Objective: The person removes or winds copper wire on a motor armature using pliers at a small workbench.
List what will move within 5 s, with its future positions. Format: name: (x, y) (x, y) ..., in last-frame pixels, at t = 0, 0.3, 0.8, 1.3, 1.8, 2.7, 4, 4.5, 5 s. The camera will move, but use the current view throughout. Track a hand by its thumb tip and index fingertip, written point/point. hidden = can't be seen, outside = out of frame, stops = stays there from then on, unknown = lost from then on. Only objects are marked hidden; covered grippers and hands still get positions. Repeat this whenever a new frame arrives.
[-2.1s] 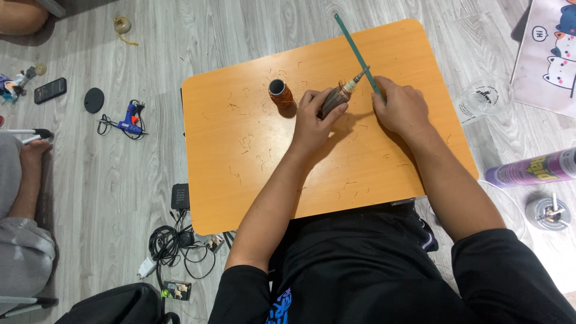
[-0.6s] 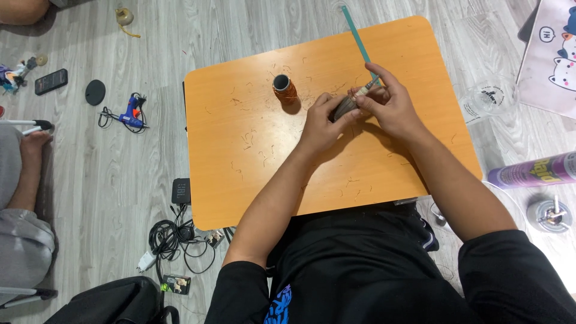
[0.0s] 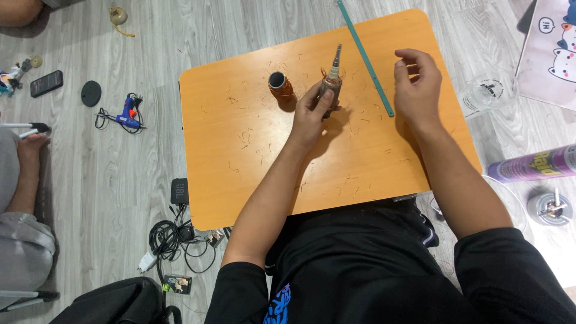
left hand: (330, 92)/(332, 81) (328, 90)/(338, 85) (328, 90)/(341, 92) (319, 85)/(341, 92) (319, 85)/(341, 91) (324, 87)/(338, 90) (352, 107)/(348, 88) (341, 97)/(336, 79) (327, 93)/(331, 76)
right hand: (401, 66)/(395, 54) (391, 71)/(387, 61) (354, 91)/(352, 83) (347, 102)/(345, 96) (346, 107)/(345, 104) (349, 105)/(352, 103) (356, 99)/(357, 99) (355, 94)/(361, 84) (351, 100)/(352, 97)

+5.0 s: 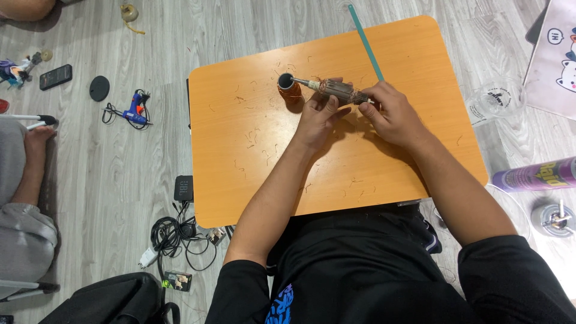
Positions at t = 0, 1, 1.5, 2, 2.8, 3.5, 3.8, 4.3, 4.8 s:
motor armature with copper windings: (337, 91) (340, 92) (336, 91) (337, 93) (339, 93) (349, 105) stops
left hand: (335, 95)/(339, 79) (336, 93)/(341, 89) (327, 88)/(338, 93) (331, 90)/(337, 96) (335, 91)/(336, 98) (365, 118)/(357, 101) (366, 122)/(359, 103) (367, 120)/(356, 102) (365, 119)/(351, 99)
right hand: (359, 103)/(360, 100) (359, 106)/(366, 107) (380, 97)/(366, 100) (371, 96)/(364, 106) (370, 96)/(366, 105) (366, 108)/(360, 97) (367, 109)/(361, 98) (366, 116)/(364, 97) (361, 117)/(363, 103)

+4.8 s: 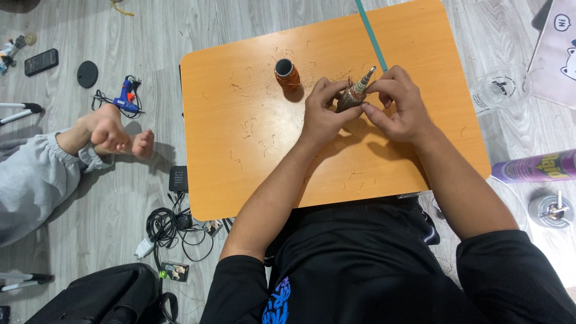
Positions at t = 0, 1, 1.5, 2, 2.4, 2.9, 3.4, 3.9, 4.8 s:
motor armature with copper windings: (352, 96) (350, 95) (353, 99) (352, 99) (352, 100) (350, 95) (363, 91) (378, 86) (378, 93)
left hand: (367, 108)/(353, 87) (363, 101)/(356, 83) (355, 105)/(355, 84) (351, 105)/(352, 88) (358, 106)/(352, 90) (362, 107)/(358, 87) (371, 107)/(358, 79) (372, 102)/(363, 70) (355, 101)/(366, 86)
right hand: (364, 107)/(366, 91) (362, 95)/(373, 89) (369, 96)/(370, 87) (368, 95)/(370, 93) (375, 92)/(369, 92) (384, 88)/(395, 61) (363, 122)/(369, 77) (372, 105)/(376, 89) (368, 102)/(384, 83)

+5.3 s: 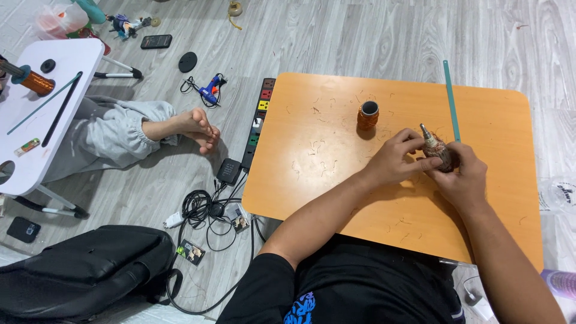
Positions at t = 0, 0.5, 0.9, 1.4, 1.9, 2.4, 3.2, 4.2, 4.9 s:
motor armature with copper windings: (437, 153) (436, 152) (434, 152) (430, 149) (417, 136) (415, 136) (415, 139) (423, 151) (421, 150)
left hand: (437, 166)/(432, 152) (435, 164)/(431, 151) (434, 164)/(422, 151) (441, 161)/(419, 157) (428, 143)/(423, 138) (424, 141)/(421, 136) (425, 141)/(421, 135) (434, 162)/(425, 146) (433, 163)/(422, 150)
right hand: (427, 163)/(448, 147) (425, 163)/(446, 146) (423, 156)/(436, 146) (419, 152)/(431, 144) (414, 155)/(428, 143) (411, 161)/(424, 145) (426, 154)/(428, 158) (440, 145)/(437, 149) (439, 143)/(434, 153)

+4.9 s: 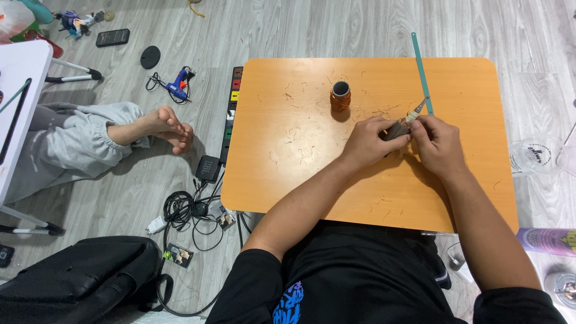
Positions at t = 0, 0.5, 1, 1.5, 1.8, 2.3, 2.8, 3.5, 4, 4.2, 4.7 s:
motor armature with copper windings: (398, 129) (398, 129) (397, 130) (396, 130) (396, 130) (396, 130) (395, 130) (397, 120) (384, 118) (384, 118) (392, 117)
left hand: (410, 140)/(399, 128) (410, 140)/(398, 130) (410, 140)/(397, 131) (411, 138)/(398, 131) (411, 139)/(398, 133) (410, 139)/(394, 139) (409, 141)/(393, 139) (408, 130)/(402, 114) (378, 104)/(392, 117) (376, 103)/(394, 117) (381, 110)/(401, 113)
right hand: (415, 120)/(411, 130) (415, 120)/(411, 132) (413, 119)/(410, 131) (414, 119)/(411, 131) (414, 119)/(410, 131) (412, 120)/(409, 131) (411, 120)/(409, 132) (457, 114)/(424, 118) (442, 114)/(419, 123) (438, 114)/(417, 124) (423, 120)/(406, 131)

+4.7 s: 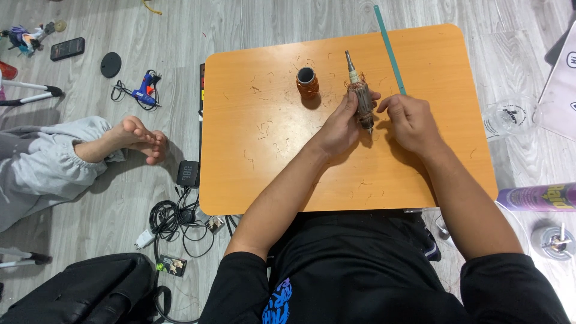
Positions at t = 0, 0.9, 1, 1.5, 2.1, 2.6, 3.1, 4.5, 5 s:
motor armature with copper windings: (363, 99) (361, 92) (361, 91) (360, 95) (363, 95) (362, 95) (363, 95) (378, 100) (380, 108)
left hand: (351, 94)/(371, 93) (352, 95)/(364, 80) (351, 94)/(361, 79) (361, 99)/(351, 84) (365, 102)/(355, 93) (364, 97)/(355, 92) (363, 96)/(355, 91) (378, 116)/(375, 129) (139, 43)/(189, 29)
right hand: (394, 98)/(379, 111) (383, 105)/(373, 103) (389, 102)/(376, 103) (388, 101)/(377, 106) (393, 100)/(384, 108) (392, 100)/(383, 108) (393, 98)/(383, 108) (409, 89)/(407, 118) (401, 98)/(404, 121)

